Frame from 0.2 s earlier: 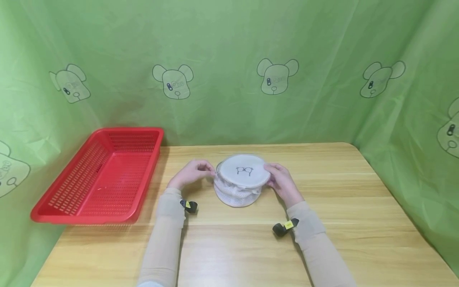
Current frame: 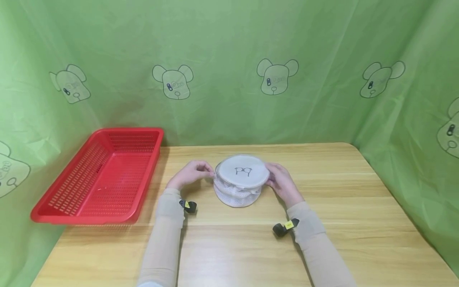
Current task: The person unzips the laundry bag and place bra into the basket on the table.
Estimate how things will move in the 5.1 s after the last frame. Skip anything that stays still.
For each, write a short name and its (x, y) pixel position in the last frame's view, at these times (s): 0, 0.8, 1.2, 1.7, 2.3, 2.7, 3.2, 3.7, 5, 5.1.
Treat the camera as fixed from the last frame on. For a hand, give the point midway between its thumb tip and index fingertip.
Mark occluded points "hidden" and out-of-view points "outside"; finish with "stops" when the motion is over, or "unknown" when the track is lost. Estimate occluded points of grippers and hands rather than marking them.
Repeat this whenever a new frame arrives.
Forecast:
left hand: (225, 174) (222, 167) (222, 164) (221, 164) (220, 162) (221, 163) (221, 165) (222, 167) (224, 171) (225, 171)

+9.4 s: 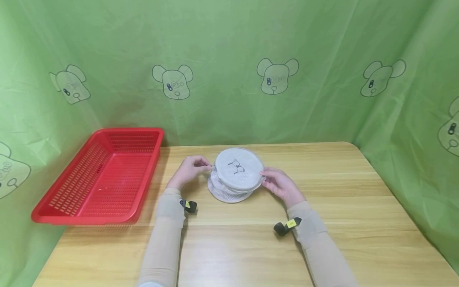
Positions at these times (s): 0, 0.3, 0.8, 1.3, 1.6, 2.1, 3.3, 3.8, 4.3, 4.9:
left hand: (222, 167) (223, 168) (224, 170) (224, 169) (224, 167) (221, 162) (229, 150) (257, 166) (259, 175) (256, 178)

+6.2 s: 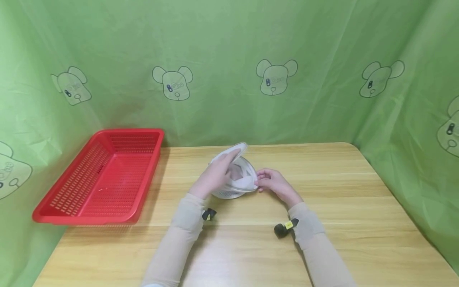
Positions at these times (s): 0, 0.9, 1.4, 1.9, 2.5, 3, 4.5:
left hand: (246, 159) (220, 143) (206, 140) (192, 145) (185, 153) (181, 161) (186, 173)

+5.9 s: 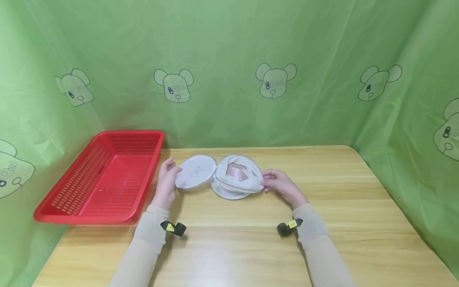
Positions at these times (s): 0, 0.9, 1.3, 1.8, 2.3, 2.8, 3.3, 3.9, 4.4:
left hand: (189, 163) (224, 149) (244, 154) (249, 163) (247, 171) (247, 174) stops

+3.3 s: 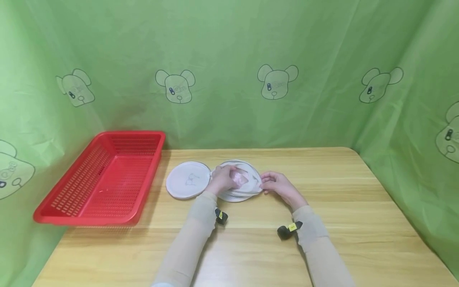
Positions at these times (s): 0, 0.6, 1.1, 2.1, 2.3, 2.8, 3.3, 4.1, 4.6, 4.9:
pink bra: (239, 178) (239, 177) (238, 174) (233, 163) (232, 161) (227, 157) (223, 154) (215, 149) (209, 145) (204, 143)
left hand: (249, 177) (248, 177) (246, 178) (241, 167) (240, 164) (236, 157) (233, 153) (225, 147) (219, 144) (214, 144)

